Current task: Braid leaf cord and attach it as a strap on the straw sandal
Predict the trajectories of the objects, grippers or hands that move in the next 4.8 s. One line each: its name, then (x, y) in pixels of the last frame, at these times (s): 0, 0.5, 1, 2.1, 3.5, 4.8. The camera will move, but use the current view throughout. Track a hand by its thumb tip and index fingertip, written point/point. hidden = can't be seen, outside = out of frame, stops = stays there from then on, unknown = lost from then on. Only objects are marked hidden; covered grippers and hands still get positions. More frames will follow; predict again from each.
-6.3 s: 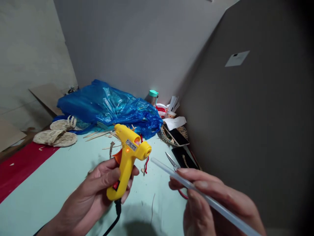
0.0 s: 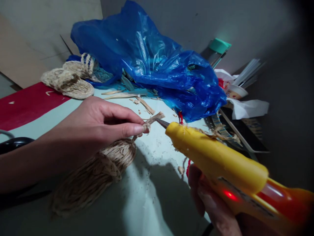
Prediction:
yellow hot glue gun: hidden hidden hidden (219, 171) (245, 180) (245, 180)
woven straw sandal with braided strap: (96, 176) (96, 175) (95, 178) (81, 191) hidden hidden
left hand: (146, 129)/(147, 130) (147, 130)/(147, 129) (148, 132)/(149, 133) (104, 152)/(124, 151) (163, 167)/(177, 169) (160, 186)/(182, 202)

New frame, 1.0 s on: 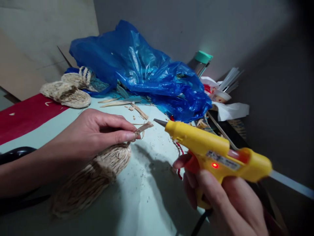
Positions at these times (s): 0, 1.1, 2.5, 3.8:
yellow hot glue gun: hidden (204, 168) (219, 172) (219, 172)
translucent glue stick: hidden (293, 225) outside outside
woven straw sandal with braided strap: (93, 178) (80, 191) outside outside
left hand: (140, 136)/(141, 136) (101, 156)/(119, 153) (150, 164)/(162, 165) (147, 180)/(165, 191)

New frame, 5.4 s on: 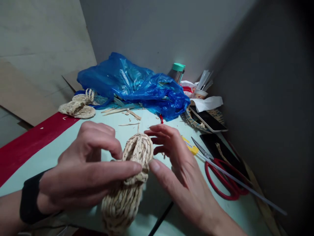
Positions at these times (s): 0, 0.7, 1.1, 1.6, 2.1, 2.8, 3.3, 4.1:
woven straw sandal with braided strap: (128, 184) (122, 169) (127, 159) (133, 154) (137, 146) (138, 157) (138, 156) (137, 130)
right hand: (150, 162)/(152, 130) (137, 158)/(136, 146) (138, 153)/(137, 149) (143, 151)/(144, 144) (147, 151)/(145, 141) (146, 157)/(144, 151) (147, 155)/(143, 148) (178, 132)/(171, 130)

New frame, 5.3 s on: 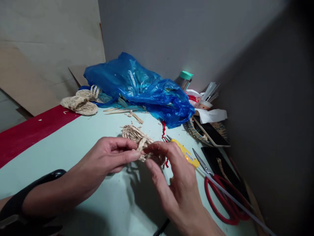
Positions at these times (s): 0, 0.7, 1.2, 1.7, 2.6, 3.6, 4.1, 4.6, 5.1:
woven straw sandal with braided strap: (142, 144) (147, 145) (147, 158) (141, 158) (147, 160) (150, 122) (152, 129) (154, 130) (155, 130)
left hand: (145, 153)/(141, 155) (149, 150)/(154, 153) (150, 146)/(150, 151) unknown
right hand: (153, 160)/(149, 151) (152, 154)/(158, 139) (150, 156)/(153, 141) (158, 156)/(159, 142) (156, 157)/(162, 151) (181, 140)/(181, 158) (172, 147)/(178, 165) (179, 146)/(182, 161) (175, 142)/(175, 146)

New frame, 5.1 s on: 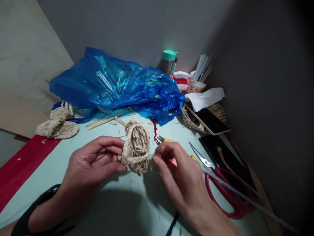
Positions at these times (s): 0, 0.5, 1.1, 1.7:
woven straw sandal with braided strap: (136, 147) (139, 148) (141, 150) (129, 149)
left hand: (128, 164)/(123, 145) (129, 166)/(125, 154) (136, 169)/(134, 151) (126, 151)/(125, 136)
right hand: (160, 157)/(160, 163) (141, 175)/(138, 169) (139, 170)/(140, 175) (138, 145)/(141, 155)

